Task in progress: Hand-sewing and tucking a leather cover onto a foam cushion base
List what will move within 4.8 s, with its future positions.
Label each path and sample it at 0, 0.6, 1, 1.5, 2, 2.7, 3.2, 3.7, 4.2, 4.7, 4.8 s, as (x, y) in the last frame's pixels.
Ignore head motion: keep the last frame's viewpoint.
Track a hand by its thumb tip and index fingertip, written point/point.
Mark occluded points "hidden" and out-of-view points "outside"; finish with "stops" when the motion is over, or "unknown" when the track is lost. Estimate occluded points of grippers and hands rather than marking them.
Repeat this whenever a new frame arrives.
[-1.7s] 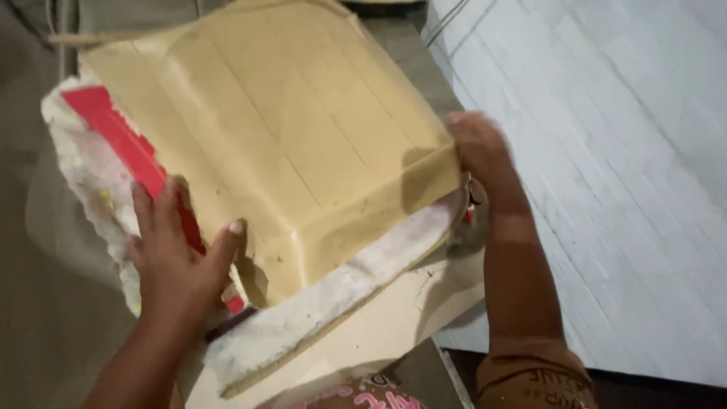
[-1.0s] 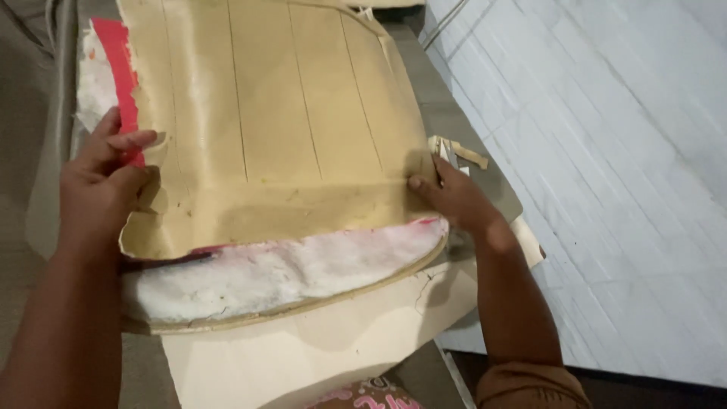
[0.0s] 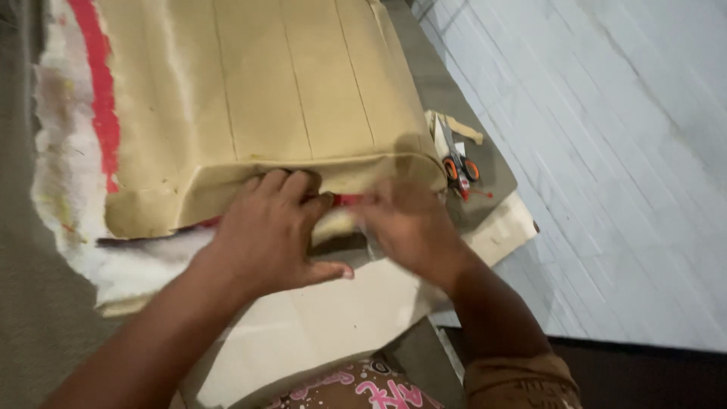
tan leather-covered foam cushion: (241, 108) (239, 81) (240, 85) (238, 95) (233, 92) (225, 90) (220, 89) (229, 88) (225, 86) (239, 82) (239, 83)
left hand: (343, 257)/(325, 201) (315, 160)/(315, 152) (332, 152)/(328, 153) (333, 156)/(315, 157) (282, 199)/(273, 177) (247, 190)/(232, 185) (201, 194)/(190, 170) (223, 232)/(218, 199) (214, 214)/(203, 191) (207, 225)/(190, 197) (223, 227)/(201, 203)
right hand: (353, 224)/(359, 217) (344, 178)/(351, 146) (376, 191)/(376, 159) (379, 168)/(384, 153) (375, 152)/(370, 144) (283, 182)/(290, 170) (288, 194)/(289, 182) (289, 187)/(297, 178) (276, 188)/(287, 171) (280, 185)/(296, 171) (280, 186)/(295, 172)

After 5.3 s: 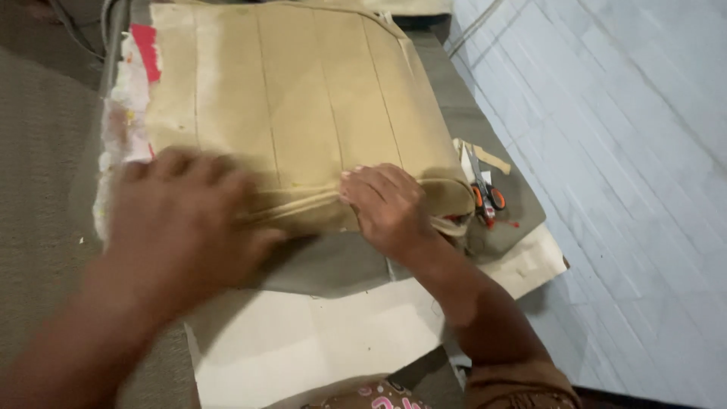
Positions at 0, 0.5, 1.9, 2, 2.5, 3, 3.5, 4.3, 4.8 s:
tan leather-covered foam cushion: (278, 116) (275, 115) (268, 115) (268, 120) (266, 118) (266, 120) (264, 117) (261, 112) (264, 118)
left hand: (285, 230)/(265, 194) (337, 174)/(332, 180) (362, 170)/(354, 178) (364, 175)/(359, 177) (281, 185)/(284, 191) (295, 209)/(271, 182) (257, 222)/(247, 219) (263, 217)/(264, 203) (231, 265)/(217, 242)
right hand: (343, 186)/(344, 185) (382, 206)/(384, 178) (372, 212)/(375, 164) (376, 184)/(377, 165) (384, 176)/(382, 165) (317, 191)/(323, 184) (315, 202)/(325, 187) (327, 210)/(330, 193) (339, 197)/(327, 189)

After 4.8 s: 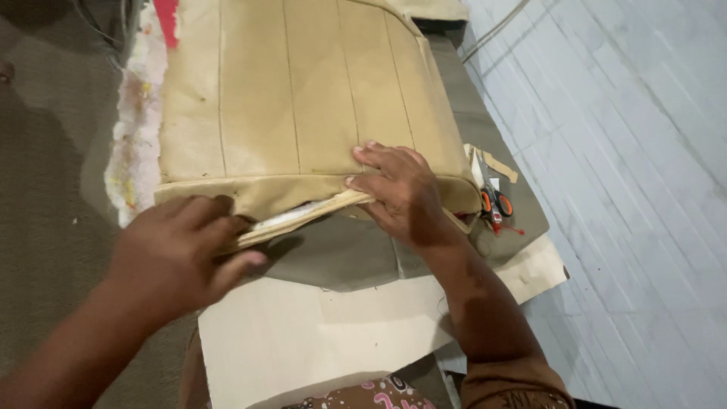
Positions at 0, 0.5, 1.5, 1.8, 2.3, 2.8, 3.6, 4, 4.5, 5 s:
tan leather-covered foam cushion: (295, 105) (296, 107) (295, 100) (297, 97) (294, 104) (294, 106) (292, 105) (290, 103) (270, 126) (285, 131)
left hand: (250, 249)/(238, 224) (190, 234)/(162, 162) (268, 214)/(240, 191) (300, 202)/(291, 161) (365, 173)/(358, 162) (364, 168)/(356, 163) (381, 162)/(360, 153) (329, 164)/(309, 158) (382, 175)/(377, 177) (285, 58)/(242, 36)
right hand: (360, 190)/(350, 181) (360, 191)/(349, 181) (357, 208)/(365, 181) (390, 178)/(385, 171) (452, 217)/(461, 189) (437, 201)/(449, 183) (381, 172)/(388, 146) (384, 173)/(393, 150) (424, 151)/(440, 132) (410, 174)/(418, 165)

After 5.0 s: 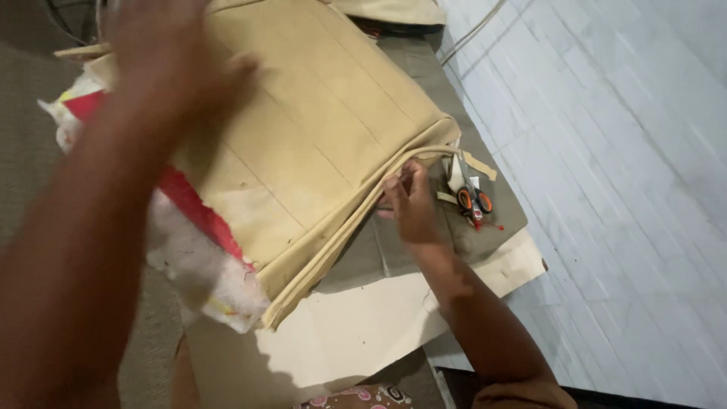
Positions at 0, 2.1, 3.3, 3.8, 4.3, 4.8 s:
tan leather-covered foam cushion: (267, 136) (280, 162) (277, 156) stops
left hand: (265, 65)/(221, 44) (288, 250)/(298, 190) (283, 259)/(291, 190) (258, 267)/(268, 202) (279, 251)/(257, 211) (278, 239)/(259, 211)
right hand: (392, 176)/(401, 166) (398, 289)/(366, 234) (286, 252)/(288, 236) (273, 253)/(294, 225) (283, 306)/(289, 262) (286, 244)/(300, 248)

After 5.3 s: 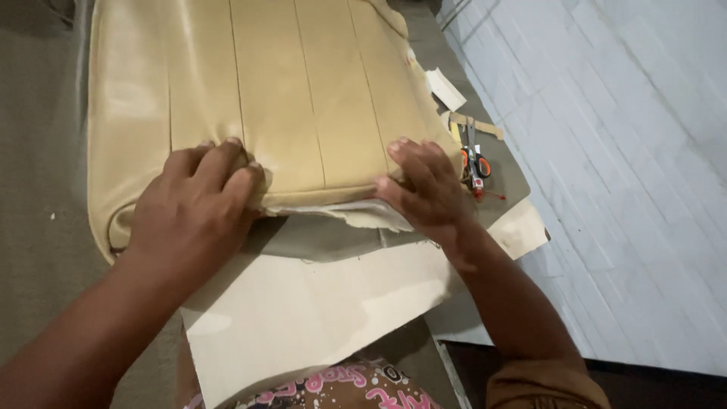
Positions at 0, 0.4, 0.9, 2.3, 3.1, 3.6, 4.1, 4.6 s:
tan leather-covered foam cushion: (267, 105) (266, 105) (260, 109) (261, 118) (252, 117) stops
left hand: (253, 196)/(249, 174) (250, 199)/(247, 170) (313, 214)/(304, 165) (376, 175)/(378, 165) (374, 170)/(371, 164) (372, 185)/(368, 170) (279, 246)/(285, 215) (286, 228)/(279, 200)
right hand: (378, 184)/(381, 180) (392, 234)/(373, 198) (400, 183)/(395, 194) (368, 220)/(378, 212) (401, 180)/(398, 165) (369, 179)/(368, 167) (372, 178)/(378, 174) (305, 236)/(306, 173)

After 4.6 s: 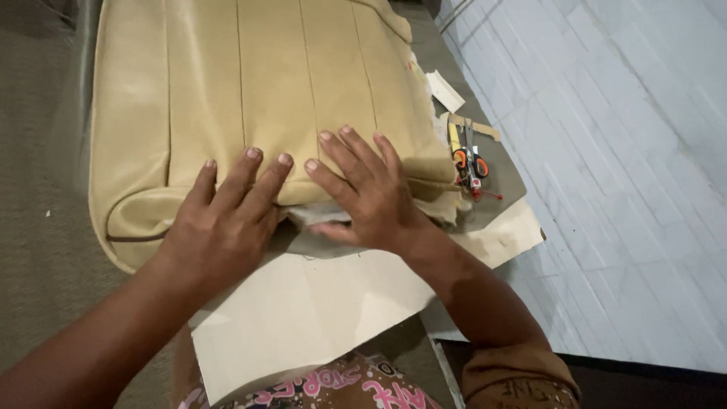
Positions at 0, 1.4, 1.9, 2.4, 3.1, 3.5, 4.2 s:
tan leather-covered foam cushion: (264, 114) (269, 119) (247, 113) (237, 126) (251, 126) (285, 84) (277, 96)
left hand: (291, 222)/(285, 195) (294, 280)/(252, 207) (212, 208)/(147, 159) (148, 262)/(179, 252) (220, 192)/(238, 189) (155, 53)/(172, 44) (309, 241)/(306, 229)
right hand: (309, 230)/(311, 169) (425, 141)/(430, 116) (428, 141)/(427, 121) (412, 98)/(424, 92) (420, 92)/(446, 70) (405, 197)/(415, 170) (312, 212)/(314, 188)

